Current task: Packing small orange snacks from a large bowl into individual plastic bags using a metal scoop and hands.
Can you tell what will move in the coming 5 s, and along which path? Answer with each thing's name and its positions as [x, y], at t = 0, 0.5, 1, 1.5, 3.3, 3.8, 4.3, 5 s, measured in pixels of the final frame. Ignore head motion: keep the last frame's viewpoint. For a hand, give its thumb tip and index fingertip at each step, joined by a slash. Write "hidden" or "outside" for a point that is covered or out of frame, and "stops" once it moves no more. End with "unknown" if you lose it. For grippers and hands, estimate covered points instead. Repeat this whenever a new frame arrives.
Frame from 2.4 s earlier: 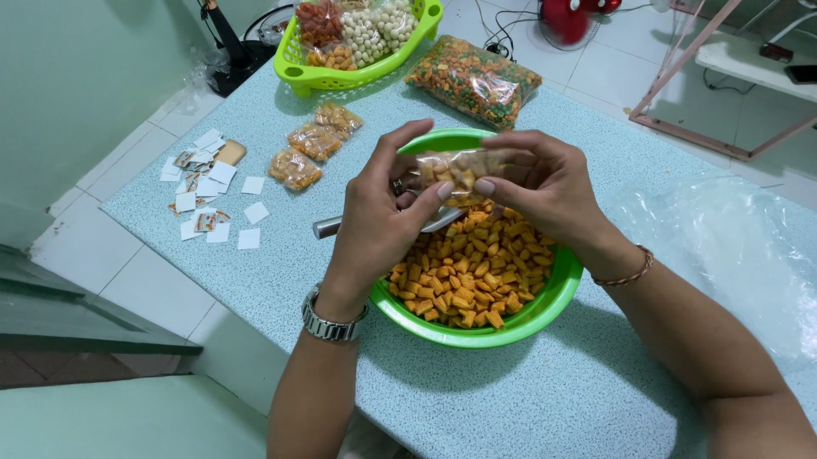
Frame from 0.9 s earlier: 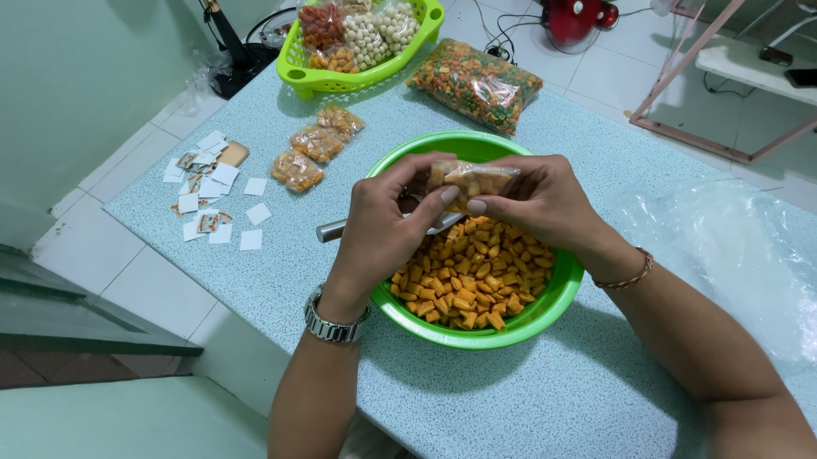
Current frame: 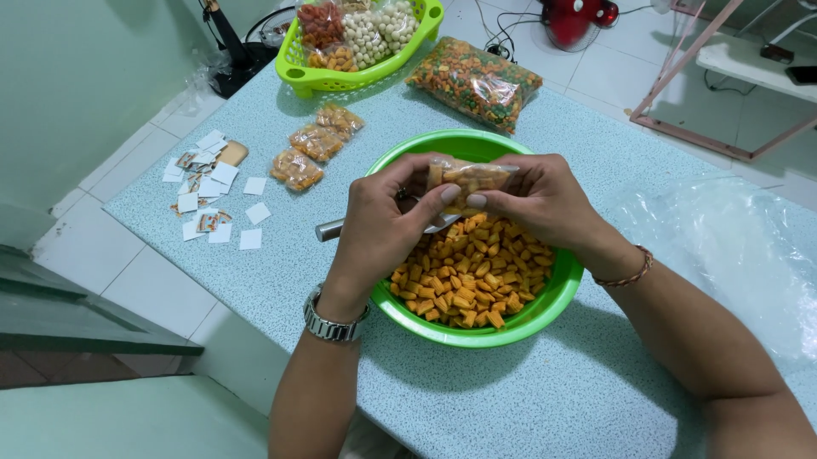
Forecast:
small folded packet of orange snacks: [466, 181] [452, 169] [173, 188] [326, 202] [367, 142] [373, 141] [375, 137] [371, 134]
left hand: [457, 191]/[454, 163] [440, 180]/[426, 143] [221, 191]/[196, 161] [338, 226]/[346, 212] [387, 167]/[385, 160] [383, 175]/[383, 156] [377, 172]/[378, 154] [283, 119]/[273, 101]
right hand: [470, 200]/[464, 181] [468, 228]/[461, 158] [470, 198]/[456, 163] [469, 200]/[454, 170] [715, 132]/[688, 94] [699, 266]/[725, 215] [748, 256]/[759, 234] [771, 133]/[756, 106]

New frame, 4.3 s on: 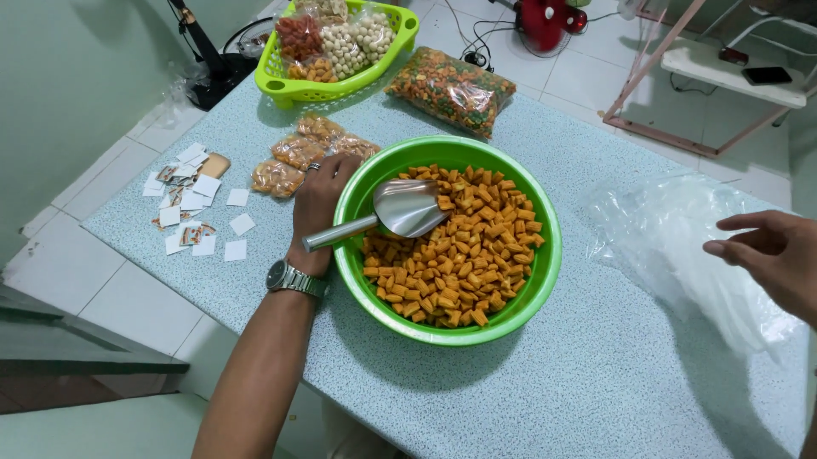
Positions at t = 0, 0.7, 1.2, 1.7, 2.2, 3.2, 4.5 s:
small clear open plastic bag: hidden [661, 127] [511, 71] [465, 140] [450, 194] [452, 140] [460, 185]
left hand: [360, 180]/[360, 162] [264, 132]/[254, 115] [483, 143]/[457, 68] [450, 180]/[435, 170] [455, 199]/[440, 172] [427, 155]/[436, 133] [453, 216]/[479, 190]
right hand: [711, 248]/[720, 227] [718, 135]/[704, 110] [555, 48]/outside [516, 112]/outside [450, 238]/[422, 118] [450, 153]/[461, 70] [479, 199]/[441, 153]

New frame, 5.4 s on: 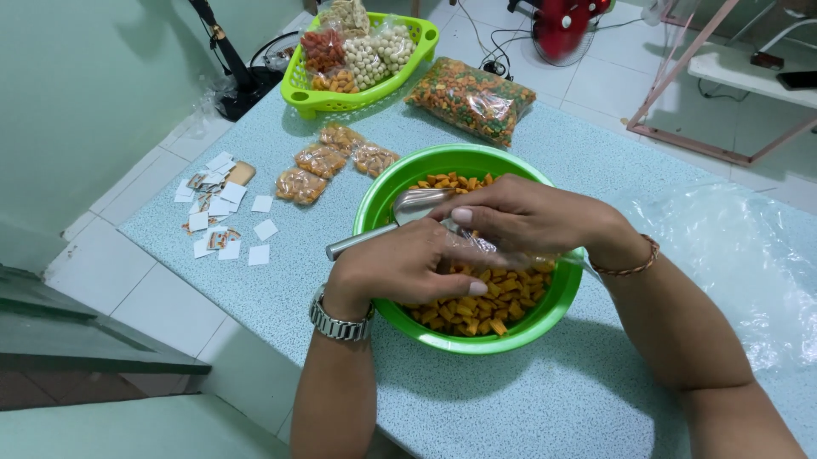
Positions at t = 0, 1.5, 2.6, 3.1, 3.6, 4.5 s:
small clear open plastic bag: [492, 249] [494, 188] [492, 141] [527, 113] [528, 114] [458, 163]
metal scoop: [414, 210] [414, 210] [414, 210] [431, 217] [426, 263] hidden
left hand: [484, 286]/[515, 273] [466, 199]/[476, 176] [456, 199]/[458, 162] [438, 266]/[398, 195] [404, 310]/[367, 271] [433, 315]/[406, 277]
right hand: [460, 214]/[418, 230] [530, 242]/[468, 152] [519, 169]/[491, 88] [548, 142]/[537, 57] [553, 146]/[544, 59] [486, 153]/[479, 87]

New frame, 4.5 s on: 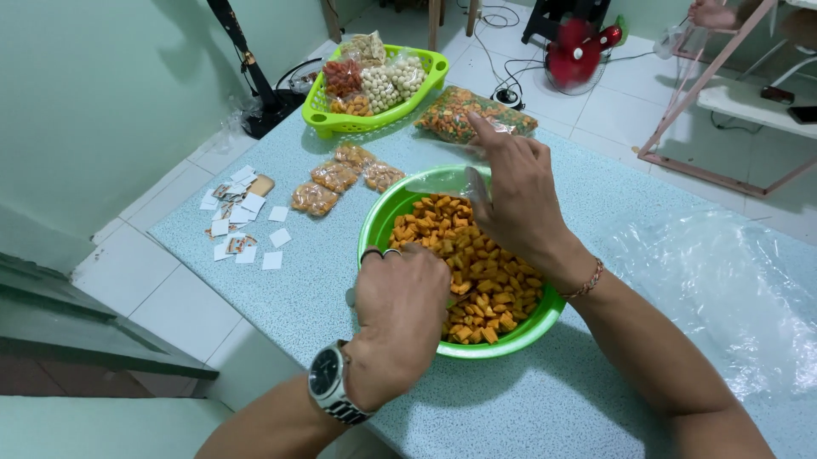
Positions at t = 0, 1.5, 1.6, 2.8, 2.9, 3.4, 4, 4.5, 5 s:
small clear open plastic bag: [453, 181] [468, 155] [470, 149] [495, 200] [494, 199] [505, 222] [498, 262] [491, 259] [497, 241]
metal scoop: hidden [448, 274] [451, 270] [425, 261] [420, 261] [403, 267] [398, 269] [402, 260] [400, 251]
left hand: [427, 321]/[404, 284] [463, 320]/[416, 263] [459, 314]/[418, 261] [414, 308]/[392, 236] [409, 307]/[386, 230] [387, 318]/[381, 230] [377, 316]/[379, 232] [391, 305]/[373, 230] [393, 294]/[367, 225]
right hand: [479, 173]/[471, 114] [486, 180]/[478, 115] [487, 173]/[481, 113] [513, 207]/[468, 187] [512, 211]/[470, 186] [525, 244]/[491, 206] [515, 279]/[473, 218] [526, 278]/[490, 241] [517, 257]/[471, 219]

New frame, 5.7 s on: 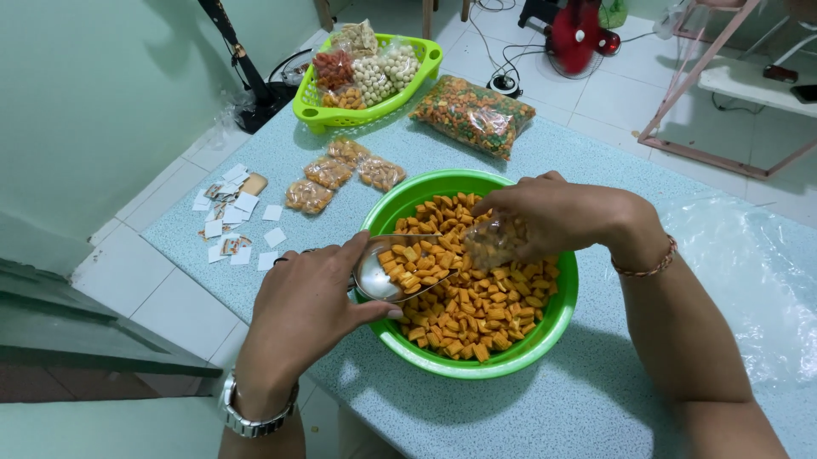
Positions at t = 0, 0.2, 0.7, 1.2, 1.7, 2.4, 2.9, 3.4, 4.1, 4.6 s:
small clear open plastic bag: [495, 240] [499, 235] [503, 234] [506, 242] [496, 228] [478, 208] [468, 195] [462, 220] [489, 239] [484, 239]
metal scoop: [400, 268] [408, 263] [421, 254] [436, 253] [440, 229] [435, 198] [414, 158] [410, 181] [402, 187] [386, 182]
left hand: [398, 313]/[373, 243] [405, 307]/[382, 236] [412, 300]/[397, 222] [431, 299]/[413, 219] [435, 273]/[416, 202] [415, 231]/[417, 167] [438, 188]/[322, 90] [437, 221]/[370, 120] [415, 225]/[370, 137] [378, 202]/[364, 143]
right hand: [514, 261]/[475, 214] [516, 256]/[477, 211] [520, 245]/[474, 210] [485, 232]/[471, 219] [469, 227]/[462, 208] [481, 244]/[441, 165] [454, 222]/[427, 179] [448, 258]/[420, 204] [462, 233]/[428, 161] [460, 224]/[430, 153]

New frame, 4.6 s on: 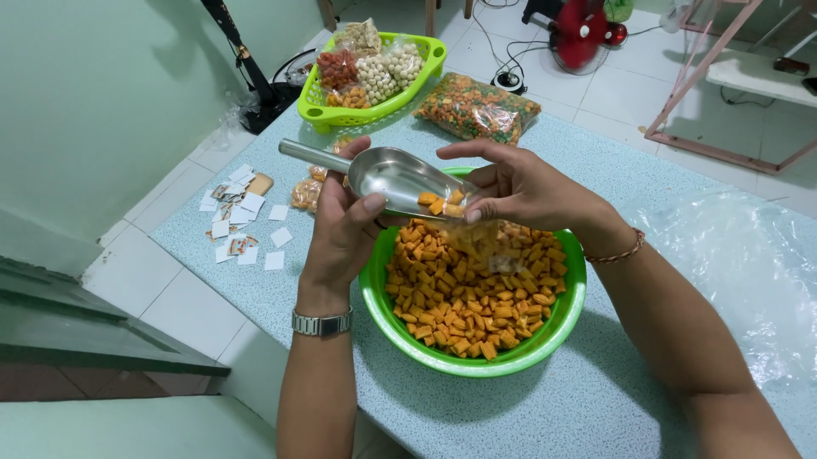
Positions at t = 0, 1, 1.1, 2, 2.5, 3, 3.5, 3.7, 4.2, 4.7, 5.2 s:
small clear open plastic bag: [489, 236] [526, 150] [532, 160] [559, 175] [519, 190] [458, 165] [437, 162] [433, 165] [436, 161] [432, 172] [443, 183]
metal scoop: [389, 180] [420, 200] [432, 213] [439, 244] stops
left hand: [381, 199]/[367, 141] [432, 233]/[411, 175] [446, 254]/[430, 185] [374, 181]/[364, 177] [480, 249]/[460, 178] [443, 207]/[427, 166] [419, 204]/[407, 171] [411, 210]/[409, 169] [418, 208]/[402, 161] [412, 197]/[402, 166] [424, 207]/[425, 192]
right hand: [464, 221]/[434, 150] [540, 112]/[574, 70] [556, 105]/[593, 73] [610, 100]/[662, 87] [565, 128]/[605, 108] [444, 240]/[427, 168] [437, 224]/[425, 176] [432, 205]/[422, 183] [441, 227]/[426, 154] [432, 215]/[418, 183] [436, 220]/[436, 237]

